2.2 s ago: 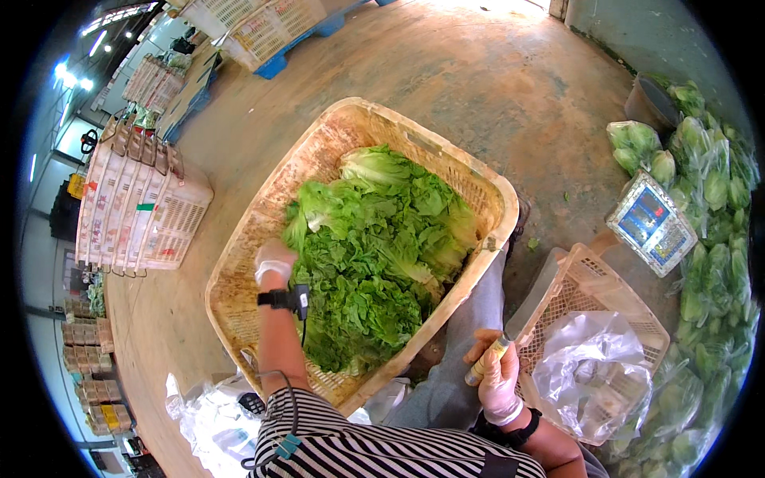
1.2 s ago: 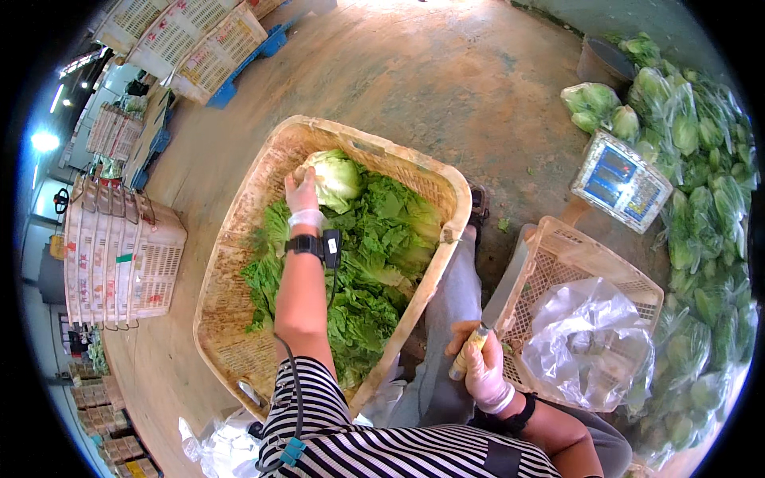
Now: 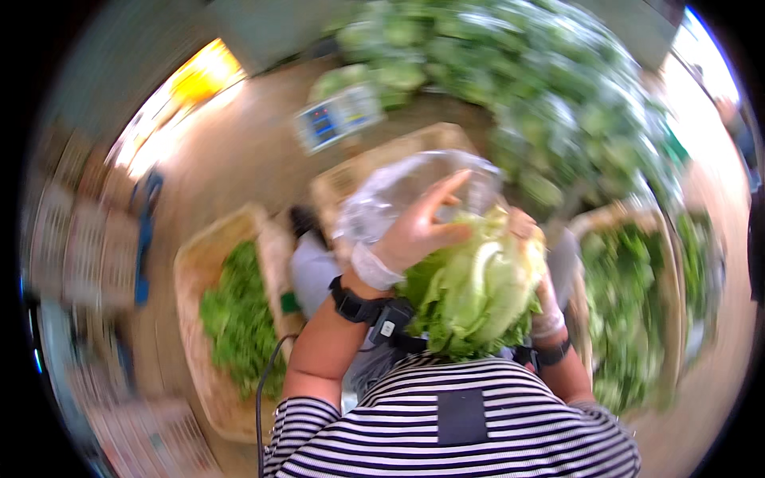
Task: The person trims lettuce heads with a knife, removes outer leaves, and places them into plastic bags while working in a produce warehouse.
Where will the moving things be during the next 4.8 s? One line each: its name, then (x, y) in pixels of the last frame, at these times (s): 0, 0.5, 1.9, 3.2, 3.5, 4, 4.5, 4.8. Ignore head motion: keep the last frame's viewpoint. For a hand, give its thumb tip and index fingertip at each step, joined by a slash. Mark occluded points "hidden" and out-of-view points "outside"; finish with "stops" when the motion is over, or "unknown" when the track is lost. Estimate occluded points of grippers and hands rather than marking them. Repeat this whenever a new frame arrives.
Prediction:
knife with yellow handle: hidden (630, 312) (603, 349) (630, 325) (663, 333) (685, 312) (640, 293) (628, 282)
pale green lettuce head: (478, 284) (561, 329) (569, 343) (571, 334) (611, 320) (576, 277) (586, 320) (576, 309)
large outer lettuce leaf: hidden hidden hidden (632, 264) (665, 263) hidden hidden hidden
left hand: (464, 235)/(465, 184) (592, 296)/(591, 290) (597, 322)/(588, 321) (667, 228)/(659, 219) (627, 330)/(633, 273) (593, 258)/(592, 248) (605, 275)/(599, 255) (574, 272)/(580, 287)
right hand: (526, 275)/(511, 248) (622, 339)/(630, 330) (604, 362)/(608, 363) (611, 344)/(591, 320) (637, 334)/(634, 324) (667, 310)/(671, 308) (612, 320)/(598, 306) (612, 297)/(596, 289)

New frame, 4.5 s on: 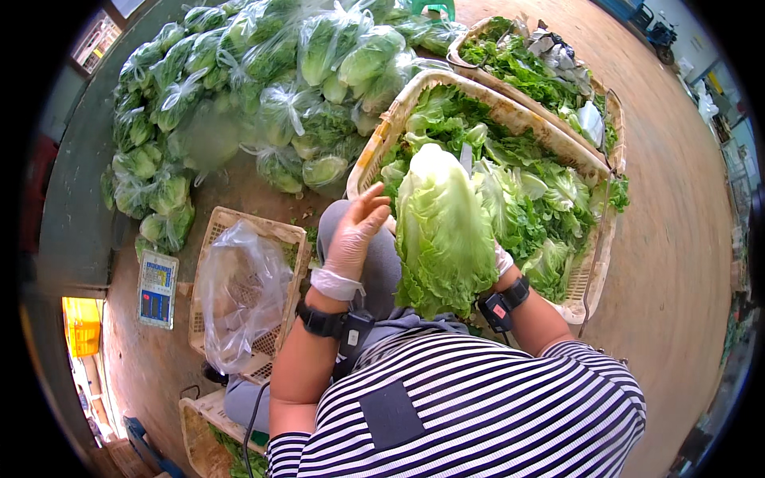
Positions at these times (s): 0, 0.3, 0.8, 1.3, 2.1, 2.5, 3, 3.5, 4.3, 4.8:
knife with yellow handle: (466, 161) (432, 175) (280, 218) (235, 223) hidden hidden hidden hidden (558, 151) (456, 190)
pale green lettuce head: (442, 233) (413, 244) (255, 308) (245, 285) (265, 278) stops
leafy green lettuce head: hidden hidden hidden hidden (263, 475) (263, 475) (266, 476) (223, 448) (477, 211) (447, 233)
clear plastic bag: (245, 295) (245, 295) (245, 295) (210, 314) (242, 309) stops
left hand: (386, 207)/(379, 186) (361, 234)/(395, 225) (218, 327)/(234, 306) (253, 285)/(239, 270) (225, 443)/(216, 442) (231, 442)/(230, 463) outside outside (455, 191)/(434, 132) (462, 219)/(458, 182)
right hand: (463, 213)/(437, 215) (428, 206)/(407, 215) (272, 245)/(277, 210) (248, 246)/(249, 242) (279, 174)/(283, 165) (270, 176)/(277, 162) (278, 180)/(280, 174) (216, 313)/(218, 303) (518, 179)/(521, 176) (491, 208)/(489, 191)

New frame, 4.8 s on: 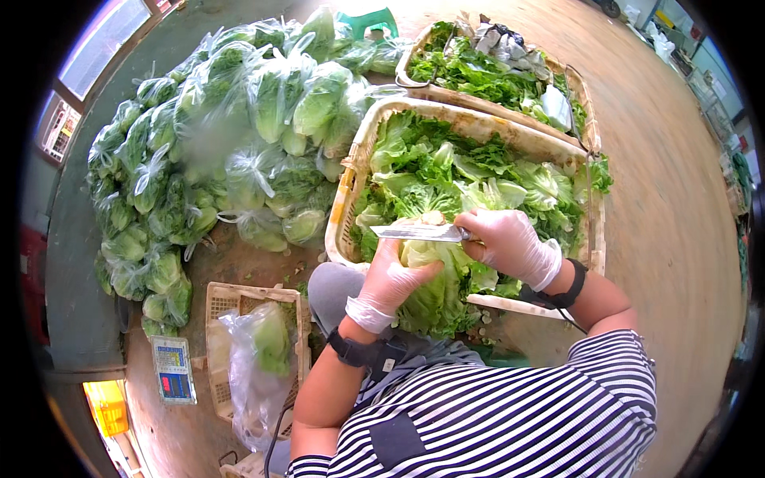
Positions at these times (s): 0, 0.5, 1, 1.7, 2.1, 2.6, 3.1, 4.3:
knife with yellow handle: (430, 233) (431, 239) (492, 188) (474, 129) (445, 194) (386, 191) (287, 200) (220, 303)
leafy green lettuce head: (433, 275) (438, 280) (412, 277) (402, 285) (433, 273) (391, 277) (352, 316) (212, 422)
clear plastic bag: (259, 376) (259, 376) (259, 376) (259, 376) (259, 376) (259, 376) (259, 376) (246, 361)
left hand: (442, 264)/(431, 223) (453, 264)/(427, 230) (400, 261)/(387, 235) (372, 266)/(369, 237) (351, 238)/(371, 225) (335, 287)/(375, 265) (330, 333)/(345, 286) (222, 431)/(213, 414)
right hand: (470, 242)/(464, 226) (473, 247)/(474, 232) (499, 221)/(497, 217) (472, 159)/(479, 149) (443, 249)/(424, 233) (407, 239)/(395, 236) (319, 258)/(329, 237) (231, 326)/(233, 322)

